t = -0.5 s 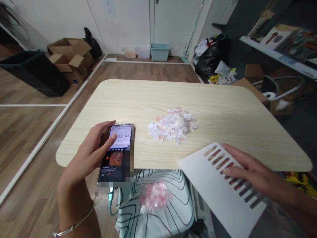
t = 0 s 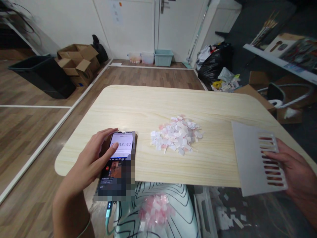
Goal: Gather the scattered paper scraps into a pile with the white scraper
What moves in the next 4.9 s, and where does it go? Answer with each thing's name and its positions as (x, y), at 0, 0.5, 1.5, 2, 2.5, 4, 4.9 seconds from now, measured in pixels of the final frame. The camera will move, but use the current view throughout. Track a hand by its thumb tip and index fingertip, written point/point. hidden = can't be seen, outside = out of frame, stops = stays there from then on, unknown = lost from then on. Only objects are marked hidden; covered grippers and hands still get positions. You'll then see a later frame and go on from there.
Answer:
white slotted plastic scraper: (257, 160) (258, 159) (258, 158) (256, 160) (254, 160) (230, 128) (201, 122)
right hand: (253, 147)/(251, 137) (254, 153)/(259, 139) (253, 147)/(253, 134) (257, 157)/(259, 140) (256, 157)/(259, 141) (229, 124)/(225, 114) (198, 114)/(196, 99)

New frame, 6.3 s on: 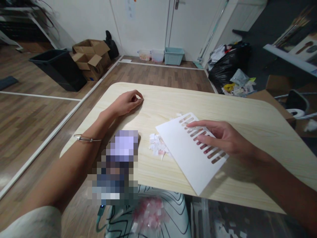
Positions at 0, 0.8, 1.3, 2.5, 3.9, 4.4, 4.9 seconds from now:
white slotted plastic scraper: (193, 149) (207, 155) (204, 152) hidden hidden hidden hidden
pile of white and pink paper scraps: (166, 139) (170, 134) (172, 130) (179, 133) (179, 133) (179, 133) hidden
left hand: (142, 100)/(141, 101) (132, 102)/(134, 98) (129, 103)/(127, 98) (136, 102)/(135, 100) stops
right hand: (191, 139)/(183, 128) (204, 140)/(195, 130) (200, 143)/(193, 136) unknown

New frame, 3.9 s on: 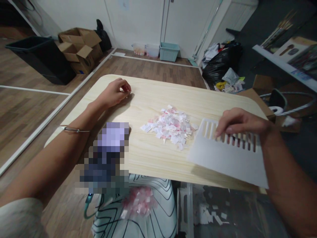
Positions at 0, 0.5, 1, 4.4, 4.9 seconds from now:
white slotted plastic scraper: hidden hidden hidden (220, 144) (210, 153)
left hand: (128, 95)/(128, 93) (127, 95)/(129, 93) (128, 95)/(129, 93) (117, 89)/(119, 89) (123, 97)/(126, 97)

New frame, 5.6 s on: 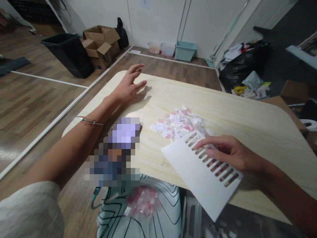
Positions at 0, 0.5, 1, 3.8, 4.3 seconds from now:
white slotted plastic scraper: (203, 169) (223, 184) (233, 145) (252, 172) hidden
left hand: (148, 82)/(146, 77) (138, 85)/(130, 83) (136, 86)/(125, 81) (137, 80)/(133, 81) (137, 81)/(133, 81)
right hand: (202, 152)/(193, 153) (221, 156)/(216, 161) (234, 125)/(223, 107) (236, 143)/(227, 135) unknown

